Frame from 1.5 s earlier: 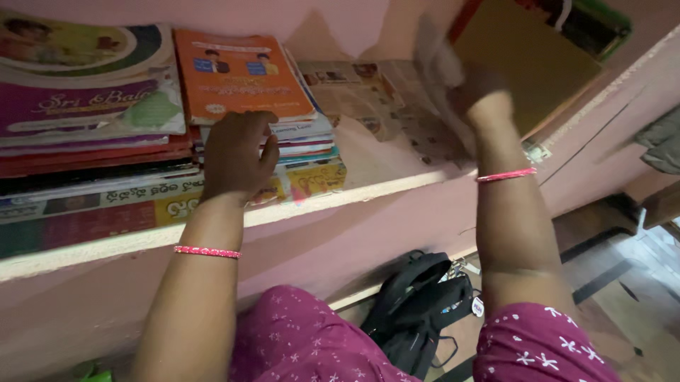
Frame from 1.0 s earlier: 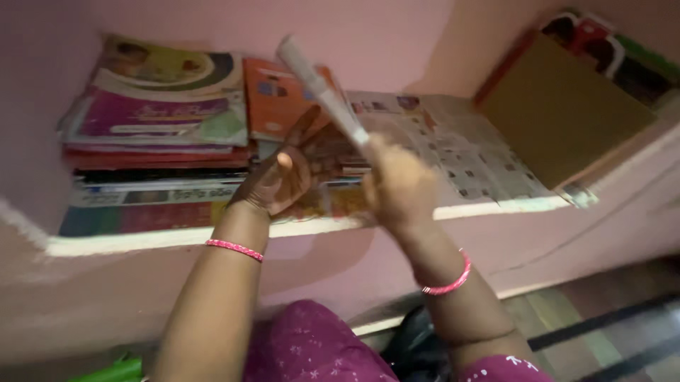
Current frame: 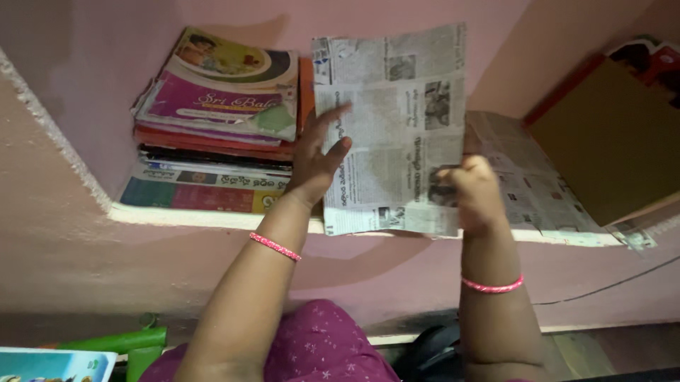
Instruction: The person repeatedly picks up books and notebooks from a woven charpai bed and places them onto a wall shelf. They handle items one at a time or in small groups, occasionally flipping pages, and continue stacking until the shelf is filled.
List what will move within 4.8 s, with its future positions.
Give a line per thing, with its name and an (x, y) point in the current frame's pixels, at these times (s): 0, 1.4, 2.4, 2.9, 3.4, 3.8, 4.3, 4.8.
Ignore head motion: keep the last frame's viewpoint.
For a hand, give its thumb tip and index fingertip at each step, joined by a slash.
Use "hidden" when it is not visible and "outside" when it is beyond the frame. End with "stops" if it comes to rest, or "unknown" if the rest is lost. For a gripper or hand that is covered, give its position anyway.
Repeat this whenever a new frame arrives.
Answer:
newspaper-covered book: (391, 132) (380, 132) (382, 141) (508, 116) (493, 130) (484, 135) (460, 146) (367, 139)
orange book with two cartoon figures: (306, 93) (306, 93) (306, 93) (306, 93) (306, 93) (348, 99) (355, 51) (343, 67)
left hand: (349, 141)/(340, 101) (320, 124)/(327, 126) (333, 132)/(318, 88) (340, 147)/(339, 133) (342, 146)/(335, 124) (354, 130)/(362, 118) (336, 75)/(352, 60) (356, 105)/(359, 80)
right hand: (441, 177)/(439, 157) (449, 170)/(418, 161) (428, 180)/(428, 142) (542, 166)/(547, 142) (531, 170)/(524, 149) (516, 180)/(505, 162) (497, 177)/(489, 156) (401, 129)/(404, 112)

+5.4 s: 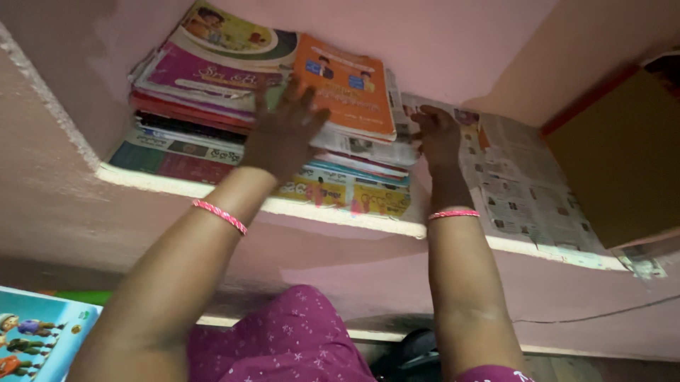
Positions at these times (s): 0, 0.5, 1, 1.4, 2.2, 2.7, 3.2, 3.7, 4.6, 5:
left hand: (328, 155)/(328, 108) (330, 135)/(312, 96) (327, 130)/(318, 94) (332, 143)/(319, 106) (326, 126)/(302, 83) (244, 128)/(219, 80) (26, 363)/outside outside outside outside
right hand: (422, 123)/(419, 110) (396, 118)/(393, 107) (378, 159)/(388, 109) (376, 148)/(384, 114) (400, 114)/(395, 109) (421, 112)/(426, 96) (213, 221)/(180, 220) (63, 353)/(30, 350) (89, 350)/(58, 345) (102, 346)/(76, 340)

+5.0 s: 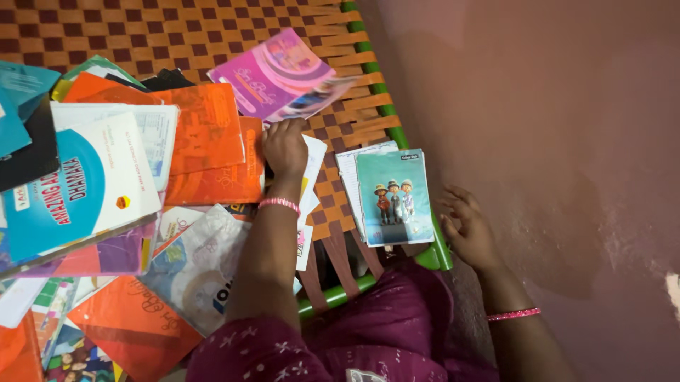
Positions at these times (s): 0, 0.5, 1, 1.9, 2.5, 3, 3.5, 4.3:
pink VEHICLE picture book: (313, 101) (453, 196) (468, 163) outside outside outside outside outside
left hand: (296, 128)/(303, 123) (368, 171)/(371, 171) (367, 151)/(339, 113) (665, 218)/outside outside outside outside outside
right hand: (444, 217)/(440, 200) (538, 194)/(489, 188) (518, 207)/(520, 181) outside outside outside outside outside

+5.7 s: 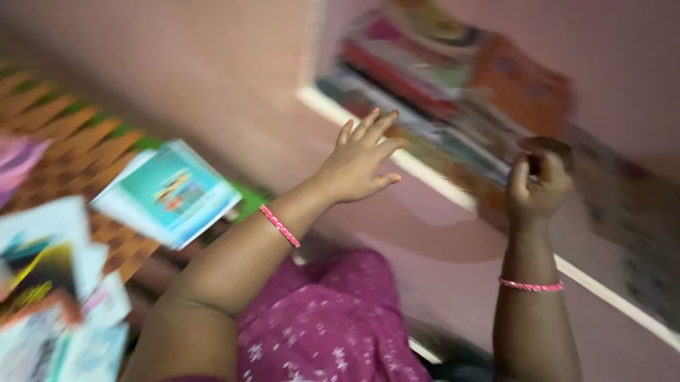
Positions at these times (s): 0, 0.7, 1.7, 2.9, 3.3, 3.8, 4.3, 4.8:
bunch of orange book covers: hidden outside outside (99, 280) (103, 288) stops
left hand: (397, 181)/(407, 143) (27, 308)/outside outside (116, 291)/(119, 258) outside outside outside outside
right hand: (522, 155)/(520, 148) (212, 205)/(193, 192) (171, 229)/(157, 218) (194, 214)/(181, 201) (193, 220)/(180, 209) (180, 227)/(167, 215) (184, 232)/(171, 221) (181, 232)/(167, 224)

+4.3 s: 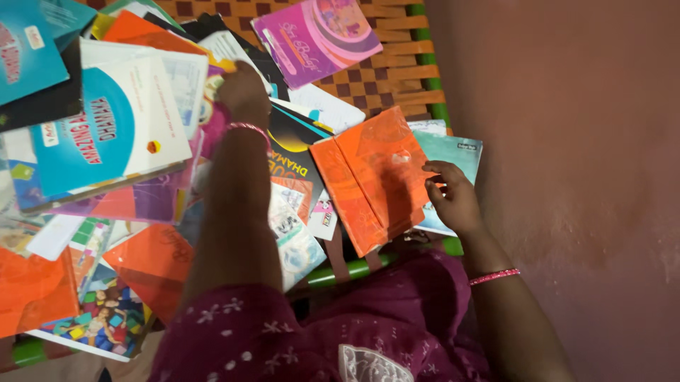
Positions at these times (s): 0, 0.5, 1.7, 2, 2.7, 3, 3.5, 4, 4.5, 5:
pink receipt book with red spine: (251, 134) (247, 138) (536, 108) (583, 74) outside outside outside outside outside outside
left hand: (255, 95)/(236, 65) (276, 135)/(254, 94) (517, 63)/(522, 55) outside unknown
right hand: (427, 183)/(425, 167) (426, 182)/(423, 168) (458, 172)/(493, 157) (495, 180)/(524, 169) outside outside outside outside outside outside

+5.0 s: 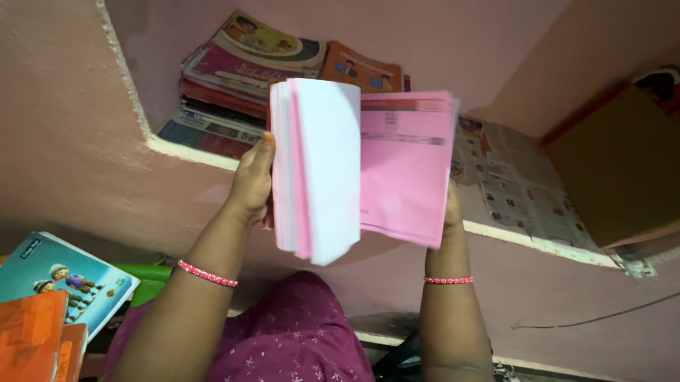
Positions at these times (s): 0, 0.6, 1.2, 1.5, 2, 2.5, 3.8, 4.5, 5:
pink receipt book with red spine: (356, 170) (403, 161) (439, 184) (452, 164) (382, 28) (264, 45) (241, 45) (235, 37) (238, 37)
left hand: (268, 135)/(296, 136) (312, 176)/(317, 132) (378, 218)/(377, 176) (338, 175)/(305, 129) (263, 123)/(233, 82) (262, 124)/(225, 79) (238, 117)/(212, 79) (226, 117)/(208, 75) (229, 119)/(203, 65)
right hand: (427, 166)/(408, 143) (526, 193)/(477, 145) (485, 219)/(491, 188) (479, 196)/(502, 159) (420, 54)/(444, 25) (314, 35)/(309, 22) (280, 112)/(268, 72) (285, 98)/(271, 91) (290, 106)/(277, 96)

